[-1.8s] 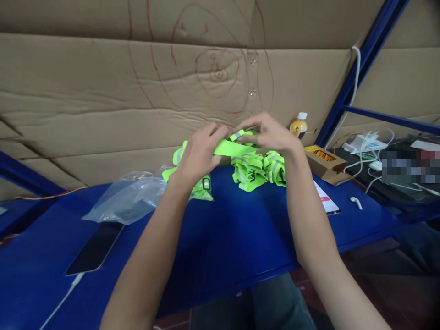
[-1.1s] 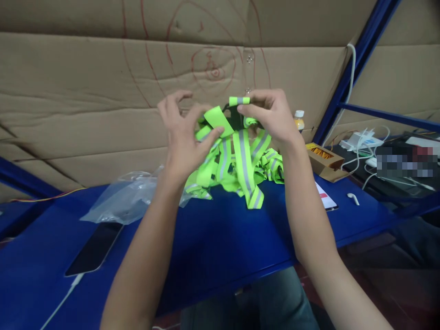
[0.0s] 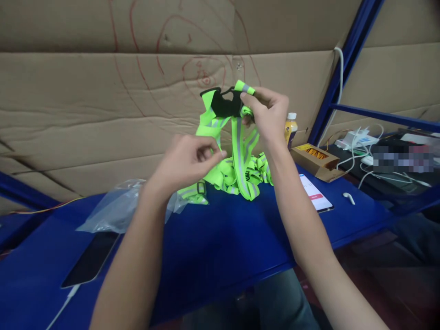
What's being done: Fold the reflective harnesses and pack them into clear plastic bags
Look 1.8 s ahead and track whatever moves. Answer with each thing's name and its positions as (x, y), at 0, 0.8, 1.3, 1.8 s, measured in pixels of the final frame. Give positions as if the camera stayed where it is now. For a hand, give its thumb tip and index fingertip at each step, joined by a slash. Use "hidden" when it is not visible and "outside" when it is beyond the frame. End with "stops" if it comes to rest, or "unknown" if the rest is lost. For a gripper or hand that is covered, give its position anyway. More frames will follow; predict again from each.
neon green reflective harness: (228, 147) (222, 163) (223, 166) (226, 166)
left hand: (227, 151)/(216, 157) (215, 141)/(217, 123) (216, 143)/(215, 128) (221, 147)/(218, 121)
right hand: (234, 89)/(235, 96) (211, 109)/(221, 117) (209, 111)/(224, 122) (222, 110)/(234, 119)

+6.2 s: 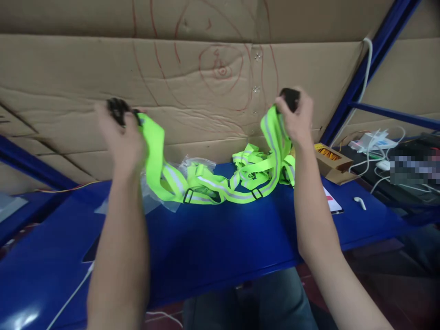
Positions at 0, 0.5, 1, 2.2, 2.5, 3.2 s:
neon green reflective harness: (214, 186) (219, 176) (225, 181) (217, 173) (212, 172) (219, 161)
left hand: (133, 102)/(129, 101) (210, 133)/(201, 127) unknown

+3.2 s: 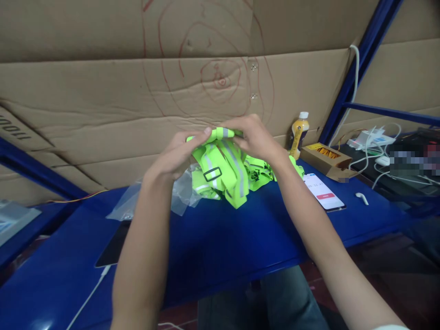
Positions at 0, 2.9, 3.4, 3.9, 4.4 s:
neon green reflective harness: (222, 163) (214, 143) (206, 133) (219, 132) (216, 141)
left hand: (212, 125)/(217, 145) (208, 117)/(210, 135) (214, 126)/(205, 126) (214, 114)/(218, 121) (214, 117)/(221, 131)
right hand: (228, 139)/(220, 142) (221, 139)/(215, 135) (204, 140)/(203, 114) (212, 114)/(215, 119) (213, 123)/(210, 110)

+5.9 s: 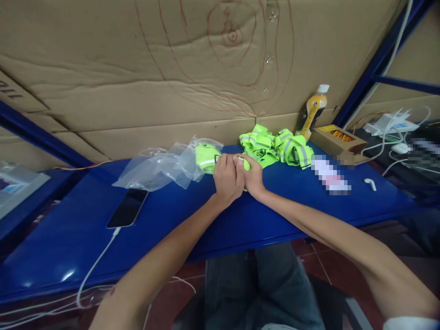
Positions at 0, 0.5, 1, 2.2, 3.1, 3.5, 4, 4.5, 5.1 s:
neon green reflective harness: (239, 167) (243, 166) (248, 166) (249, 162) (247, 158) (249, 155) (259, 151) (259, 152) (256, 153)
clear plastic zip bag: hidden hidden hidden hidden (169, 162) (178, 132) (217, 161) (224, 153) (237, 160)
left hand: (239, 159)/(241, 160) (252, 166)/(246, 142) (257, 179)/(260, 166) (257, 170)/(255, 147) (192, 158)/(185, 157) (172, 130)/(171, 124) (218, 150)/(206, 139) (227, 162)/(222, 131) (247, 174)/(248, 141)
right hand: (235, 157)/(232, 157) (233, 161)/(235, 160) (244, 150)/(248, 152) (242, 150)/(244, 155) (249, 142)/(251, 147) (251, 139)/(254, 144) (264, 132)/(267, 139) (261, 131)/(264, 138) (254, 138)/(256, 141)

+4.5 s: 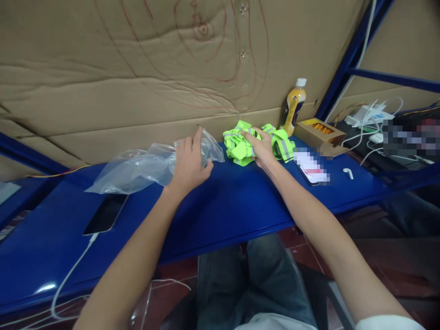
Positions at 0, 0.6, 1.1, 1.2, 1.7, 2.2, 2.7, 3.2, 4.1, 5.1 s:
neon green reflective harness: (240, 148) (237, 150) (228, 159) (225, 159) (219, 158) (217, 160) (203, 170) (205, 171) (212, 169) (209, 171)
clear plastic zip bag: (205, 152) (217, 158) (211, 164) (210, 164) (207, 164) (207, 166) (205, 169) (207, 170) (211, 161) (207, 164)
left hand: (209, 161)/(201, 130) (229, 172)/(226, 138) (230, 173)/(221, 143) (228, 171)/(220, 145) (226, 170)/(215, 146) (223, 169)/(215, 144) (221, 164)/(221, 157) (223, 165)/(226, 156) (216, 148)/(215, 153) (190, 138)/(198, 149)
right hand: (239, 128)/(244, 135) (233, 135)/(236, 138) (220, 152)/(217, 148) (219, 154)/(216, 149) (219, 151)/(218, 144) (213, 159)/(217, 149) (221, 173)/(223, 171) (222, 170)/(226, 173) (217, 145)/(220, 143) (220, 142)/(219, 150)

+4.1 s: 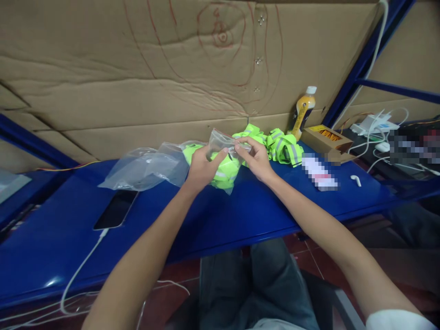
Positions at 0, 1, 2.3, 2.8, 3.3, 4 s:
clear plastic zip bag: (223, 162) (220, 166) (225, 170) stops
left hand: (229, 150)/(226, 155) (206, 139)/(211, 150) (218, 143)/(218, 150) (227, 148)/(224, 148) (223, 148)/(223, 151) (218, 144)/(219, 151)
right hand: (233, 147)/(233, 146) (234, 145)/(230, 152) (228, 149)/(231, 155) (229, 148)/(230, 150) stops

